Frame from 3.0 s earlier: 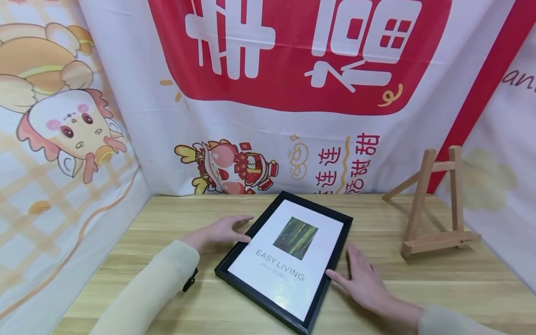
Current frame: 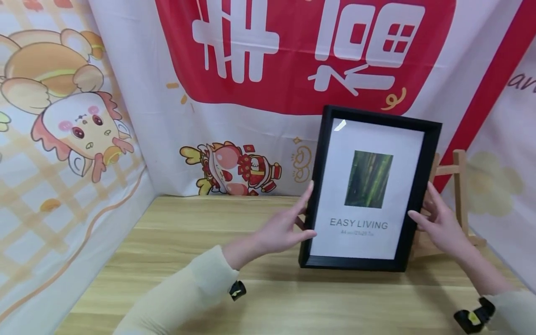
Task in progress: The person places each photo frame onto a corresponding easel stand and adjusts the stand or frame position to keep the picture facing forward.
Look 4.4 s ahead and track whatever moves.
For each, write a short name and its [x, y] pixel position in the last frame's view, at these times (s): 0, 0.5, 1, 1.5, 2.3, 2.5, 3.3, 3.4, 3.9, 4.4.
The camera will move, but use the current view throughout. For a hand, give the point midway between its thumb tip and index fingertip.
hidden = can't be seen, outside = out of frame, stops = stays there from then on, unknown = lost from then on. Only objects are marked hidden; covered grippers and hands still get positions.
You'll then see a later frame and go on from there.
black photo frame with Easy Living print: [366, 191] [399, 185] [426, 173] [442, 167] [450, 169] [453, 171] [448, 172] [447, 173] [438, 174] [429, 174]
small wooden easel stand: [435, 247] [435, 247] [435, 247] [435, 247] [435, 247] [435, 247] [435, 247] [435, 247] [434, 244] [416, 246]
left hand: [310, 207] [340, 203] [366, 195] [385, 190] [401, 192] [405, 193] [405, 194] [403, 193] [390, 193] [372, 189]
right hand: [412, 193] [448, 182] [476, 164] [490, 157] [494, 160] [494, 160] [488, 163] [487, 163] [482, 166] [477, 173]

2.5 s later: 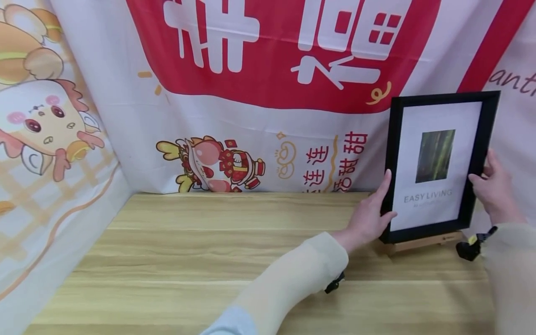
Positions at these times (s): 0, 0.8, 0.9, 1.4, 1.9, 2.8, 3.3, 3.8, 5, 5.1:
black photo frame with Easy Living print: [434, 169] [429, 170] [428, 171] [420, 172] [411, 172] [405, 173] [404, 173] [396, 172] [331, 172] [325, 171]
small wooden easel stand: [425, 242] [425, 242] [425, 242] [415, 245] [397, 247] [388, 248] [386, 246] [378, 246] [319, 246] [313, 245]
left hand: [387, 191] [387, 192] [385, 191] [373, 191] [355, 188] [343, 210] [340, 220] [333, 219] [276, 220] [271, 220]
right hand: [472, 158] [467, 161] [466, 161] [461, 164] [457, 171] [443, 207] [432, 227] [423, 229] [364, 227] [358, 225]

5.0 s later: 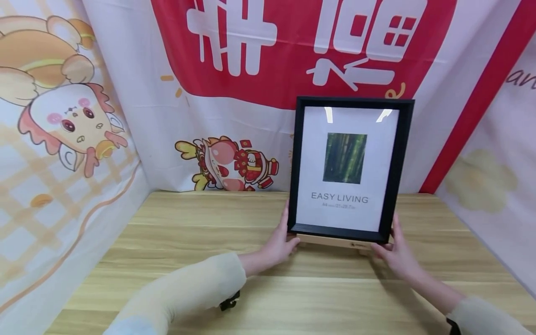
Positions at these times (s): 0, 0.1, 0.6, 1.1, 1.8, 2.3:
black photo frame with Easy Living print: [345, 171] [339, 171] [318, 170] [302, 170] [294, 170] [294, 170]
small wooden easel stand: [335, 242] [329, 241] [312, 240] [297, 240] [292, 240] [292, 240]
left hand: [290, 218] [285, 218] [267, 220] [252, 221] [247, 221] [248, 219]
right hand: [378, 226] [372, 224] [355, 223] [339, 222] [332, 220] [332, 221]

